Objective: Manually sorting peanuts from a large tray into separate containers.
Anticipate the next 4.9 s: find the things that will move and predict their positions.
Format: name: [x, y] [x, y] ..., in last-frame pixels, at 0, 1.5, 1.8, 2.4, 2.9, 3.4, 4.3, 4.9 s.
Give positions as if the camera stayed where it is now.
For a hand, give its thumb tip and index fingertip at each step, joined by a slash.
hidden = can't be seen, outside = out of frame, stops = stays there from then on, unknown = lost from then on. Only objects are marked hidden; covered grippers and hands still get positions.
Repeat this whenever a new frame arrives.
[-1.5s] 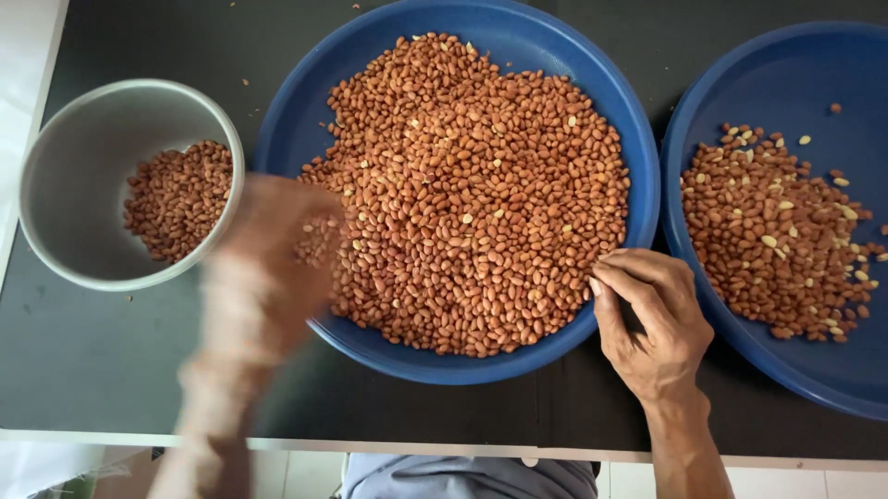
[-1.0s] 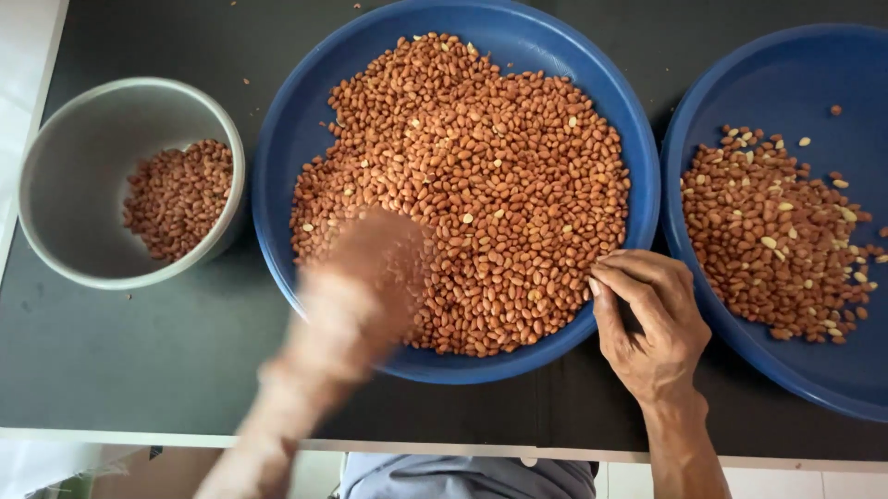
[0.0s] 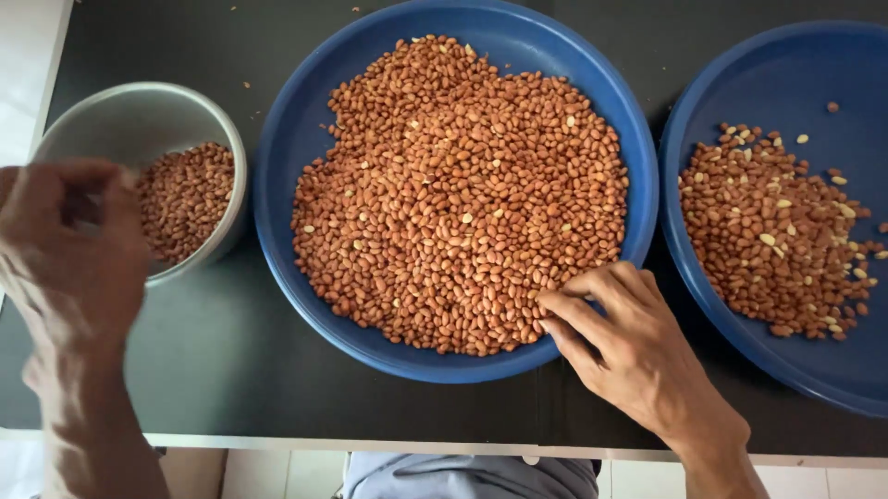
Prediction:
left hand: [117, 187]/[115, 172] [430, 285]/[429, 279] [431, 284]/[429, 281] [428, 285]/[428, 284] [425, 284]/[424, 281] stops
right hand: [549, 319]/[541, 301] [529, 327]/[536, 336] [674, 283]/[669, 282] [568, 332]/[566, 306] [548, 318]/[548, 312] [561, 325]/[558, 313] [749, 253]/[767, 245] [527, 333]/[519, 322]

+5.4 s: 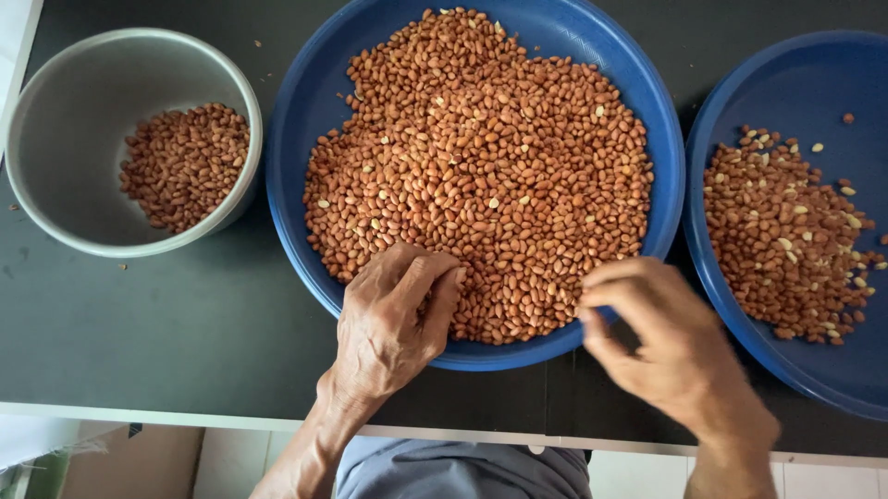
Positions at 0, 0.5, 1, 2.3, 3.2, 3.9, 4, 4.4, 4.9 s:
left hand: [454, 269]/[453, 265] [458, 267]/[458, 265] [505, 264]/[520, 277] [409, 237]/[423, 224] [339, 225]/[347, 223] [341, 224]/[346, 223] [340, 224]/[347, 222] [340, 224]/[349, 221] [397, 248]/[407, 251]
right hand: [591, 308]/[590, 306] [759, 255]/[767, 243] [621, 270]/[622, 262] [595, 279]/[593, 264] [503, 279]/[502, 262] [513, 274]/[500, 270] [512, 274]/[499, 275] [504, 296]/[501, 284] [824, 268]/[839, 259]

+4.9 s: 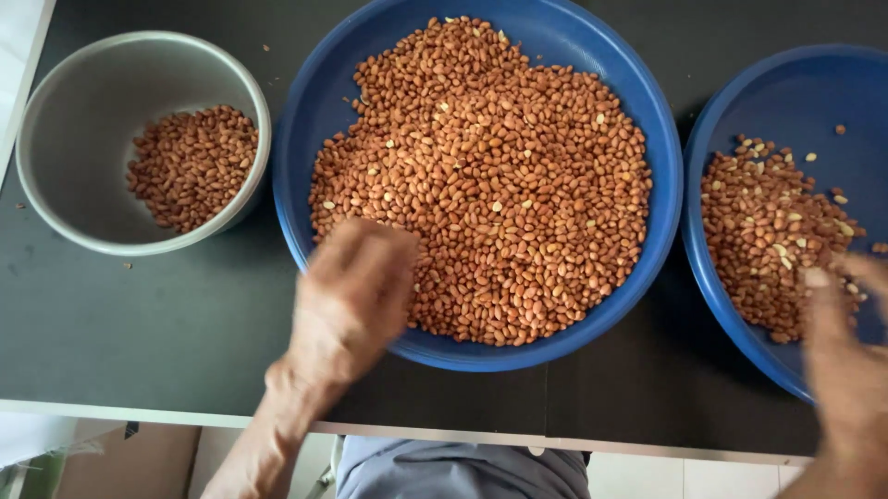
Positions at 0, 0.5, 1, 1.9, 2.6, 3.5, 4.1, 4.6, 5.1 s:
handful of peanuts: hidden [489, 261] [500, 259] [157, 172] hidden hidden hidden hidden hidden
left hand: [403, 250]/[413, 252] [485, 265]/[509, 261] [503, 261]/[508, 268] [179, 137]/[183, 148] [338, 239]/[348, 233] [350, 240]/[357, 238] [353, 241]/[360, 239] stops
right hand: [817, 274]/[831, 266] [643, 288]/[648, 277] [619, 289]/[623, 279] [581, 300]/[585, 289] [545, 307]/[537, 294] [752, 265]/[764, 256] [515, 302]/[500, 285] [512, 301]/[513, 301] [720, 258]/[712, 255]

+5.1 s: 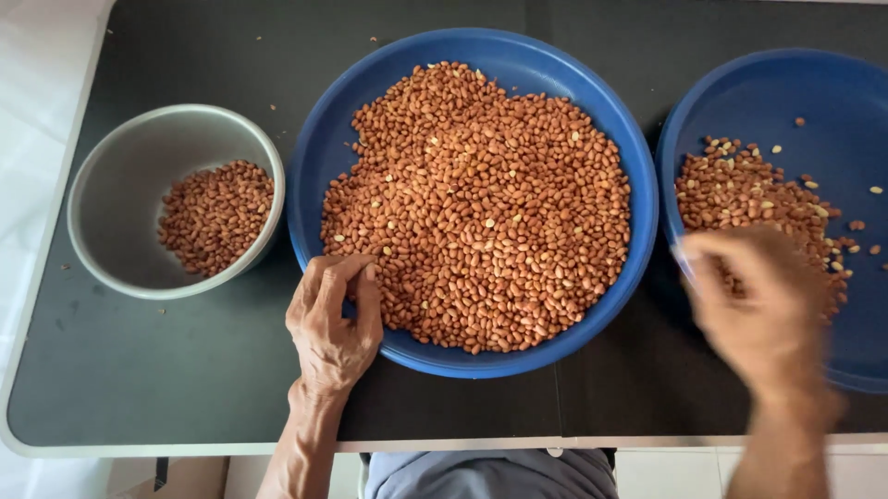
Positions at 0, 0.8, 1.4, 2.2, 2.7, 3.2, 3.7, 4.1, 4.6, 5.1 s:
left hand: [363, 267]/[371, 264] [363, 261]/[368, 257] [360, 259]/[367, 254] [364, 260]/[371, 255] [362, 259]/[368, 254] [362, 259]/[370, 256] [364, 260]/[370, 257] [364, 257]/[374, 254] [380, 266]/[386, 262] [489, 266]/[494, 266]
right hand: [692, 247]/[685, 245] [540, 224]/[515, 205] [525, 219]/[500, 198] [565, 275]/[563, 251] [558, 270]/[543, 249] [625, 265]/[624, 260] [548, 249]/[555, 229] [488, 229]/[482, 227] [755, 227]/[751, 228] [704, 264]/[702, 260]

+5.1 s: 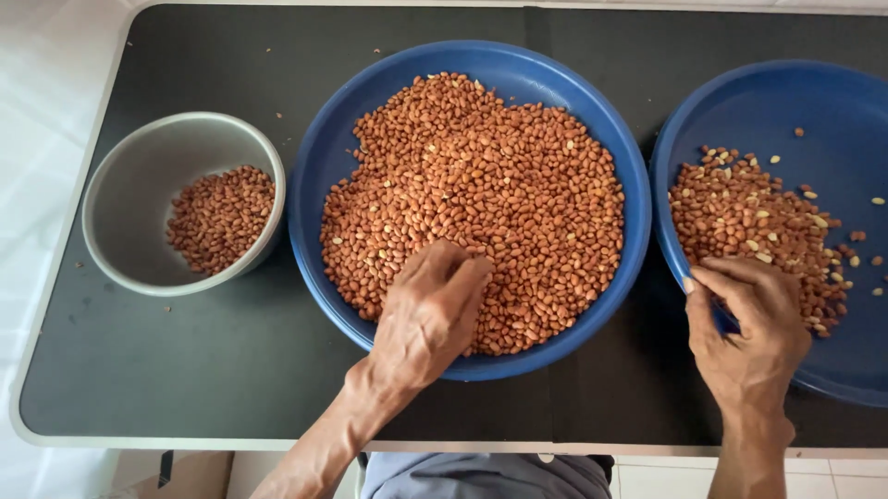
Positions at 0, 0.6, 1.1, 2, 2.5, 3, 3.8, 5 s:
handful of peanuts: hidden [499, 257] [285, 236] hidden hidden hidden hidden hidden
handful of peanuts: hidden hidden hidden [466, 286] [281, 257] hidden hidden hidden
left hand: [479, 270]/[484, 271] [504, 265]/[504, 283] [302, 210]/[313, 215] [490, 285]/[480, 298] [298, 233]/[311, 231] [461, 297]/[477, 298] [310, 240]/[331, 236] [411, 279]/[427, 260]
right hand: [697, 273]/[694, 269] [699, 274]/[698, 270] [693, 271]/[693, 271] [689, 270]/[690, 273] [643, 279]/[651, 269] [612, 299]/[597, 274] stops

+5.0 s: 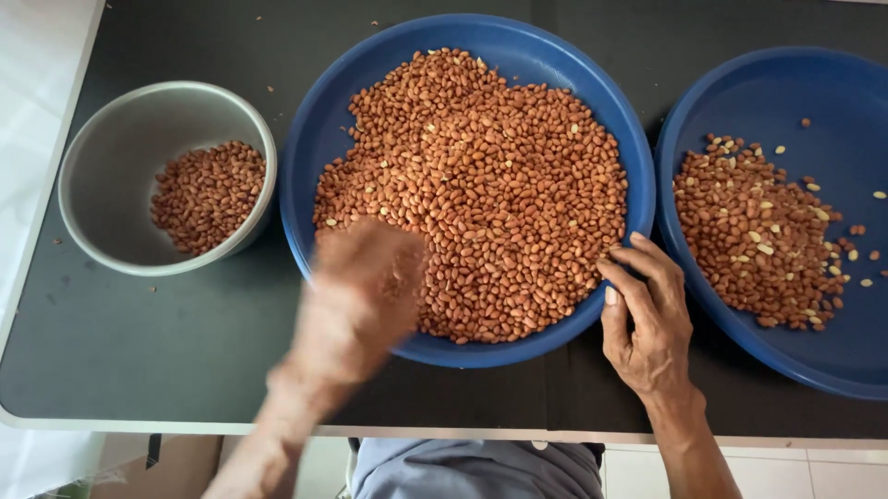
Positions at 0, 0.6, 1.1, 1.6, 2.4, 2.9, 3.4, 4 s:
left hand: [407, 264]/[424, 245] [329, 223]/[346, 216] [306, 226]/[336, 211] [324, 224]/[339, 211] [329, 224]/[342, 217] [330, 227]/[342, 219] [335, 225]/[347, 224] [335, 220]/[353, 218]
right hand: [611, 289]/[597, 263] [596, 285]/[589, 266] [400, 312]/[380, 301] [446, 252]/[435, 246] [487, 244]/[491, 174] [437, 262]/[437, 201] [532, 223]/[520, 205] [450, 274]/[451, 262]

